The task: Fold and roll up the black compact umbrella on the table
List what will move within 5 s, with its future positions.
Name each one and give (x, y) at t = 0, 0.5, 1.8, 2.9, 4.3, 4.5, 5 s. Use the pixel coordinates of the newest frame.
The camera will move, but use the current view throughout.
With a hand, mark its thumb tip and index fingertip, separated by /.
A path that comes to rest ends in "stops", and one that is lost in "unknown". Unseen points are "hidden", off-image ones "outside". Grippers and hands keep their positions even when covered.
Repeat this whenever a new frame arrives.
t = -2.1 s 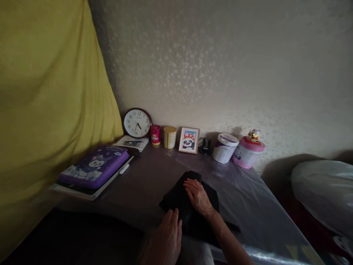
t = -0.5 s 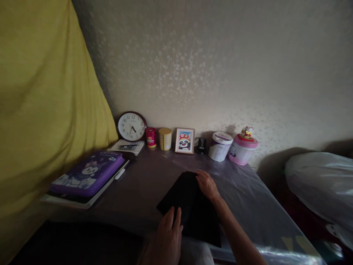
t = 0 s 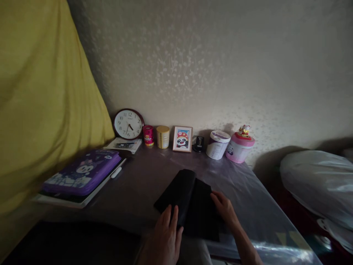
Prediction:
left hand: (179, 227)/(178, 207) (171, 231)/(176, 207) (168, 231)/(172, 210) (171, 230)/(175, 208) (172, 229)/(171, 209) stops
right hand: (212, 194)/(210, 193) (209, 193)/(210, 188) (180, 180)/(183, 175) (184, 193)/(180, 191) (194, 175)/(193, 170) (211, 184)/(208, 180) (207, 190)/(206, 188)

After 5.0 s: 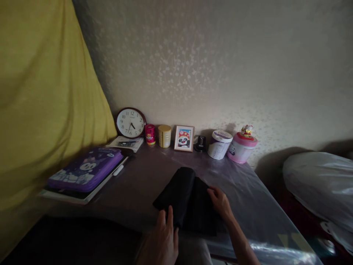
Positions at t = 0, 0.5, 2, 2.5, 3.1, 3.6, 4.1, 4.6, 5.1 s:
right hand: (209, 189)/(207, 188) (210, 192)/(209, 188) (208, 190)/(207, 188) (199, 189)/(199, 185) (183, 179)/(188, 171) (178, 186)/(178, 175) (178, 191)/(174, 188) (187, 175)/(183, 171) (202, 178)/(199, 174)

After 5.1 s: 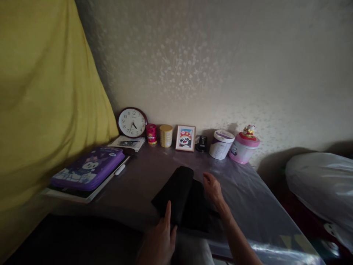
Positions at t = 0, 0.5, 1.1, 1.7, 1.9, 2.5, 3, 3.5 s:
left hand: (173, 226)/(169, 202) (172, 223)/(167, 201) (169, 217)/(164, 198) (170, 223)/(166, 200) (170, 224)/(166, 200) (170, 223)/(167, 200) (170, 227)/(168, 202) (170, 228)/(166, 206)
right hand: (204, 178)/(201, 174) (198, 192)/(193, 189) (190, 213)/(183, 210) (197, 207)/(192, 205) (206, 196)/(204, 193) (199, 187)/(197, 186) (187, 177)/(190, 172) (180, 179)/(181, 173)

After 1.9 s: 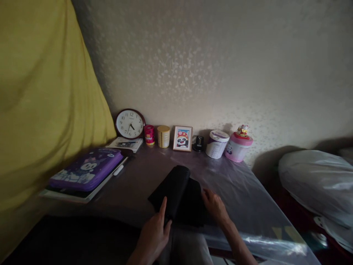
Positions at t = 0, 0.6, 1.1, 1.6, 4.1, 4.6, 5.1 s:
right hand: (203, 193)/(201, 191) (195, 185)/(194, 184) (184, 175)/(187, 170) (178, 177)/(179, 171) unknown

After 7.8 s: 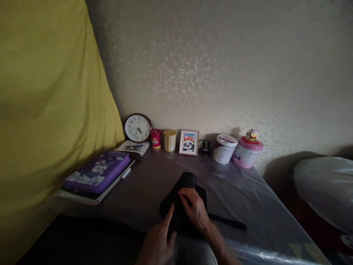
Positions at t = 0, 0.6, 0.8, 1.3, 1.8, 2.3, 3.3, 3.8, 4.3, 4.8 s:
left hand: (172, 232)/(172, 206) (171, 231)/(169, 205) (171, 230)/(169, 206) (171, 228)/(168, 206) (172, 228)/(168, 207) (174, 223)/(169, 205) (172, 228)/(166, 209) stops
right hand: (183, 196)/(178, 193) (185, 188)/(180, 184) (190, 185)/(186, 180) (209, 192)/(206, 191) (202, 188)/(200, 189) (199, 185)/(198, 185) (181, 191)/(178, 184) (174, 195)/(170, 196) (187, 185)/(182, 180) (198, 183)/(194, 179)

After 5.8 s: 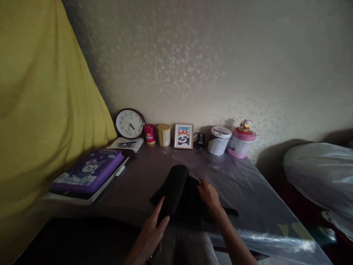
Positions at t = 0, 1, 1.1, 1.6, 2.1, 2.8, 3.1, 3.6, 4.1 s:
right hand: (199, 185)/(197, 179) (193, 197)/(188, 195) (201, 190)/(198, 186) (195, 186)/(195, 185) (187, 178)/(191, 172) (178, 175)/(179, 168) (174, 183)/(173, 172) (173, 195)/(168, 192) (182, 178)/(175, 174)

